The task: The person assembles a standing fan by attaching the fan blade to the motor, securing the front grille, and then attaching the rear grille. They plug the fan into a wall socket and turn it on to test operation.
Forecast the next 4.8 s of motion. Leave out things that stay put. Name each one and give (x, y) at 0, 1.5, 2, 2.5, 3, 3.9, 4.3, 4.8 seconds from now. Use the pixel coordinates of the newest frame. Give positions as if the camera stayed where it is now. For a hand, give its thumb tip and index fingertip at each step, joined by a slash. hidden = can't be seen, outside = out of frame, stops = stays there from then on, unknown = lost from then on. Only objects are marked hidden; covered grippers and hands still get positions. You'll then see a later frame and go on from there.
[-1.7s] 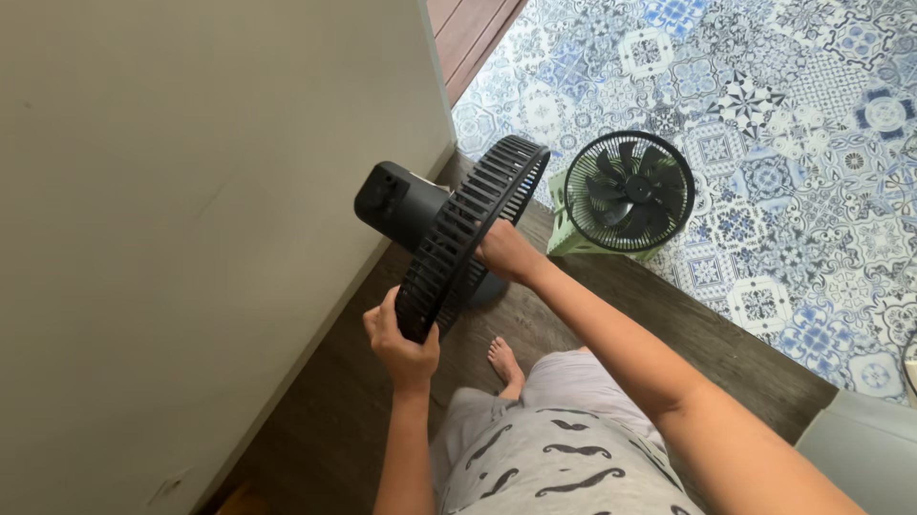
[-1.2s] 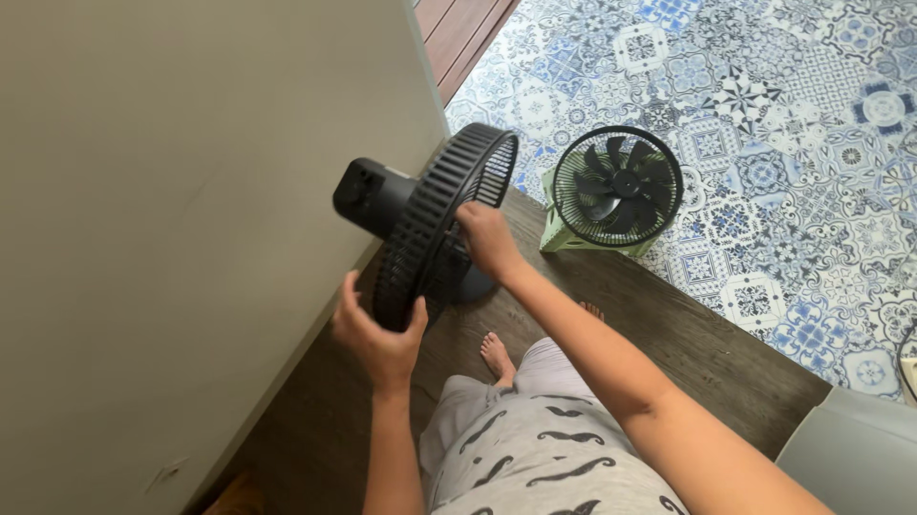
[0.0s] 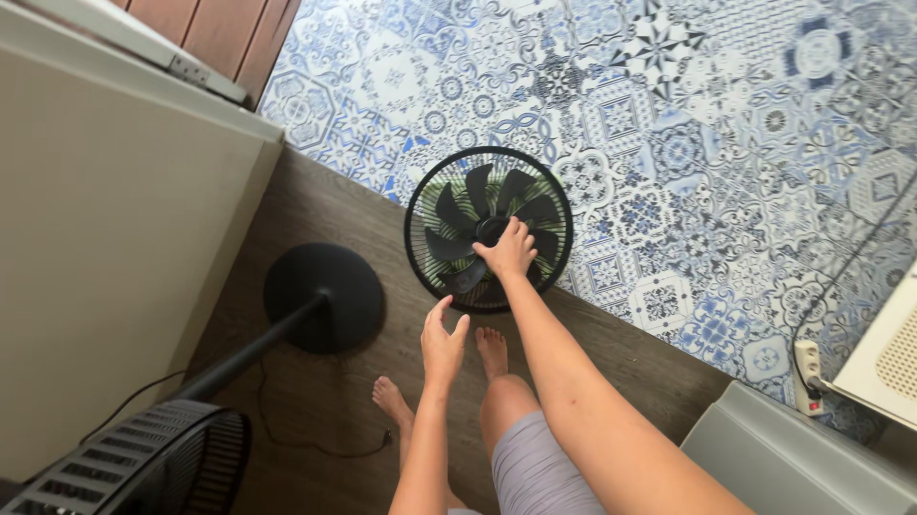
black fan blade: (494, 233) (556, 360) (557, 388) (590, 451) (566, 446) (441, 375) (442, 371) (418, 378)
left hand: (466, 317)/(448, 296) (524, 487)/(503, 461) outside outside outside (390, 443)/(392, 420) (334, 456)/(316, 440) (349, 450)/(337, 431)
right hand: (476, 246)/(516, 217) (626, 361)/(581, 337) (618, 384)/(581, 361) (606, 502)/(566, 473) (580, 483)/(554, 459) (444, 420)/(437, 390) (425, 389)/(424, 386) (355, 435)/(351, 395)

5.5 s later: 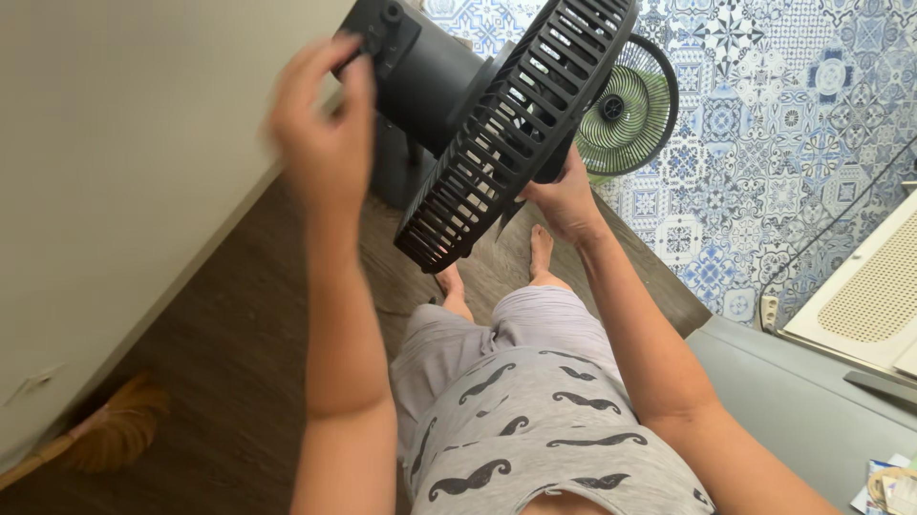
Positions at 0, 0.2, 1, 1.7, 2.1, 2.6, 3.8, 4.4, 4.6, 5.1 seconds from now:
black standing fan: (473, 114) (473, 114) (492, 114) (487, 110) (505, 111) (492, 93) (499, 101) (466, 109) (472, 104) (484, 131)
black fan blade: (542, 157) (537, 151) (546, 149) (550, 163) (536, 144) (507, 135) (516, 141) (606, 205) (604, 202) (574, 156)
left hand: (357, 61)/(351, 43) (487, 42)/(495, 15) (503, 55)/(483, 79) (498, 55)/(485, 80) (517, 58)/(511, 69) (511, 59)/(496, 43) (513, 43)/(507, 48) (482, 49)/(473, 56) (487, 49)/(477, 56) (500, 61)/(480, 80)
right hand: (512, 180)/(530, 133) (512, 184)/(539, 127) (508, 177)/(524, 138) (507, 186)/(522, 142) (497, 175)/(533, 115) (494, 175)/(535, 104) (499, 169)/(530, 98) (608, 243)/(612, 201) (612, 231)/(608, 199) (565, 190)/(572, 170)

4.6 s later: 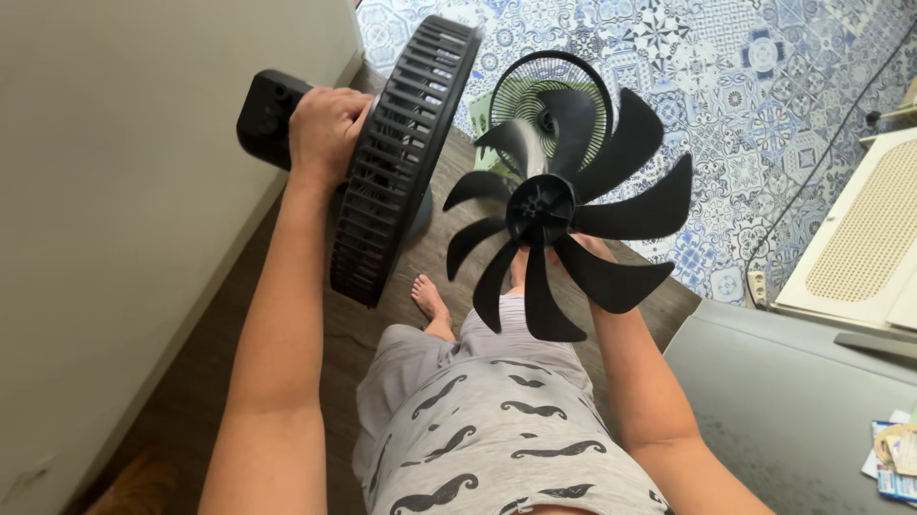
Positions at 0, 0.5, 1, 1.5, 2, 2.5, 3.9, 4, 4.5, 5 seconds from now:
black standing fan: (380, 150) (407, 168) (412, 159) (358, 148) (477, 109) (477, 109) (402, 141) (406, 138) (389, 141) (391, 137)
black fan blade: (542, 210) (520, 169) (495, 163) (473, 148) (470, 106) (467, 128) (476, 131) stops
left hand: (380, 101)/(380, 107) (401, 107)/(393, 125) (390, 119)/(388, 114) (339, 69)/(347, 81) (475, 230)/(465, 236) (341, 195)/(340, 190) (320, 158)/(339, 145) (325, 160)/(344, 145) (324, 152)/(343, 156) (348, 147)/(359, 156)
right hand: (553, 236)/(547, 206) (519, 203)/(521, 183) (479, 191)/(483, 147) (473, 186)/(473, 148) (466, 159)/(460, 104) (475, 179)/(454, 125) (481, 179)/(465, 121) (483, 178)/(467, 122) (487, 183)/(468, 118) (486, 188)/(475, 116)

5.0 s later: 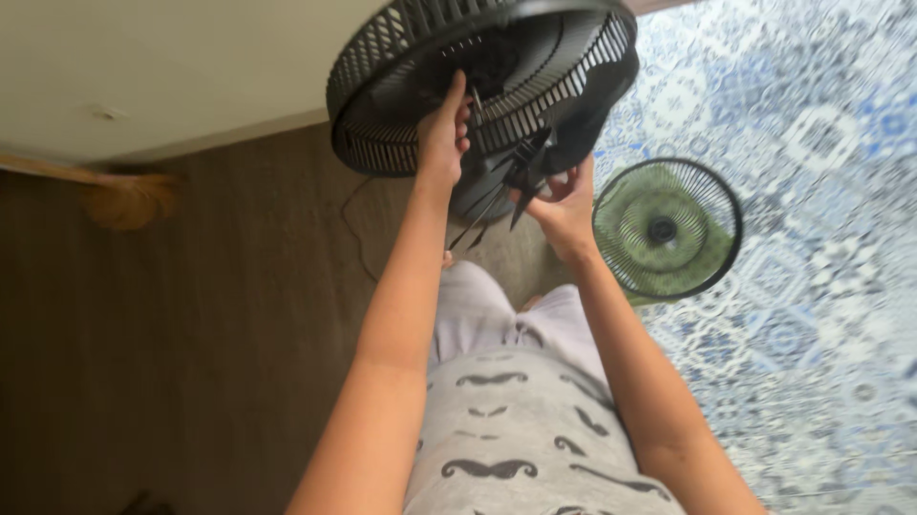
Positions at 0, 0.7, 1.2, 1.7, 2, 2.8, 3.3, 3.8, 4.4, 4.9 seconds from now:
black standing fan: (473, 74) (430, 65) (430, 65) (430, 65) (430, 65) (430, 65) (430, 65) (430, 65) (479, 2) (480, 6)
black fan blade: (552, 146) (535, 134) (567, 119) (583, 90) (580, 38) (606, 121) (616, 128) (536, 34) (519, 26) (503, 25)
left hand: (460, 79)/(469, 102) (478, 186)/(491, 170) (460, 219)/(494, 172) (476, 178)/(451, 175) (481, 119)/(419, 135) (554, 215)/(553, 206) (559, 230)/(558, 222) (520, 113)/(514, 85) (549, 89)/(543, 62) (540, 99)/(538, 79)
right hand: (514, 193)/(561, 135) (523, 175)/(532, 142) (545, 150)/(571, 116) (562, 117)/(602, 74) (555, 58)/outside (565, 147)/(626, 99) (570, 154)/(640, 106) (544, 51)/(528, 26) (526, 38)/(505, 4) (519, 43)/(486, 12)

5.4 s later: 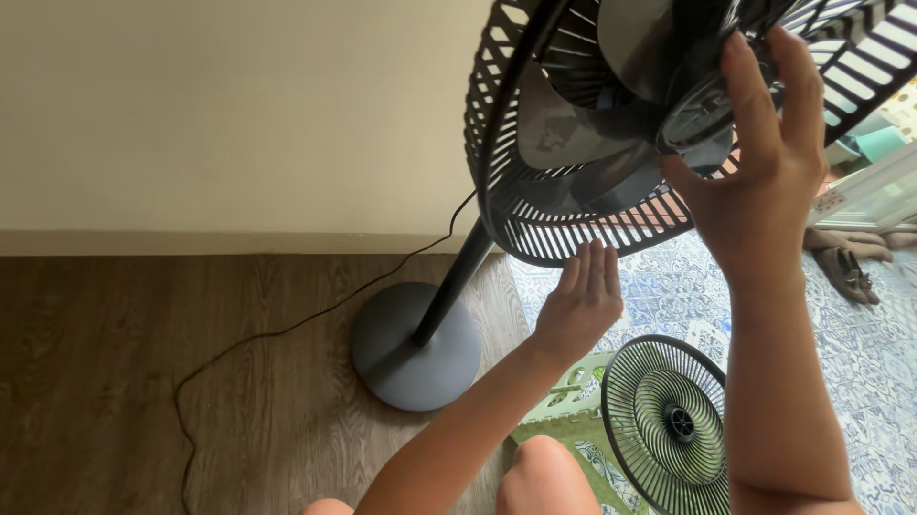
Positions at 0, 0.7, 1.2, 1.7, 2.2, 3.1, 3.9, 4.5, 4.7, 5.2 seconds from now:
black standing fan: (573, 114) (547, 80) (605, 165) (586, 148) (633, 165) (627, 112) (666, 72) (612, 57) (639, 42) (645, 20)
black fan blade: (695, 112) (617, 121) (623, 240) (633, 248) (690, 317) (673, 263) (706, 198) (634, 167) (671, 123) (692, 123)
left hand: (597, 272)/(604, 247) outside outside outside/(521, 8) outside/(529, 9) outside outside/(542, 2) outside/(557, 3) outside outside
right hand: (669, 153)/(732, 50) (597, 202)/(661, 125) (630, 239)/(619, 259) (591, 232)/(629, 241) (586, 305)/(594, 305) (648, 307)/(650, 240) (790, 220)/(737, 167) (640, 144)/(638, 190) (694, 109)/(672, 152) (703, 89)/(697, 165)

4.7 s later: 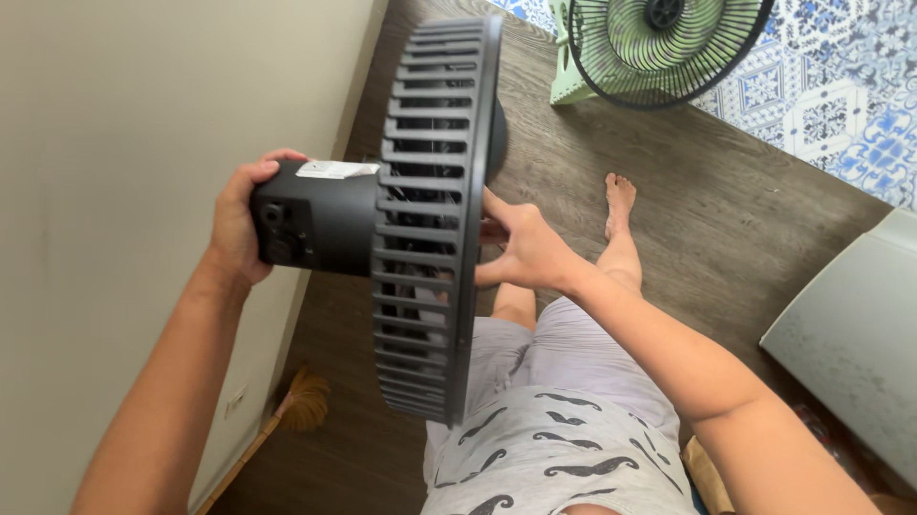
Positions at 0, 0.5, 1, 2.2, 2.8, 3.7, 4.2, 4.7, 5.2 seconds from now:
black standing fan: (401, 222) (378, 191) (390, 191) (382, 198) (356, 172) stops
black fan blade: (451, 236) (451, 196) (451, 191) (520, 191) (557, 263) (484, 289) (488, 281) (487, 280) (493, 285)
left hand: (270, 163)/(303, 158) (245, 330)/(163, 255) (442, 328)/(364, 271) (430, 320)/(345, 260) (553, 378)/(545, 327) (466, 309)/(458, 307) (471, 299)/(462, 297) (470, 298)/(462, 296) (474, 301)/(471, 297)
right hand: (460, 271)/(455, 185) (450, 249)/(467, 146) (449, 235)/(471, 149) (530, 215)/(517, 191) (580, 289)/(584, 240) (350, 175)/(374, 174) (370, 175)/(373, 152) (368, 170)/(372, 156) (379, 189)/(384, 163)

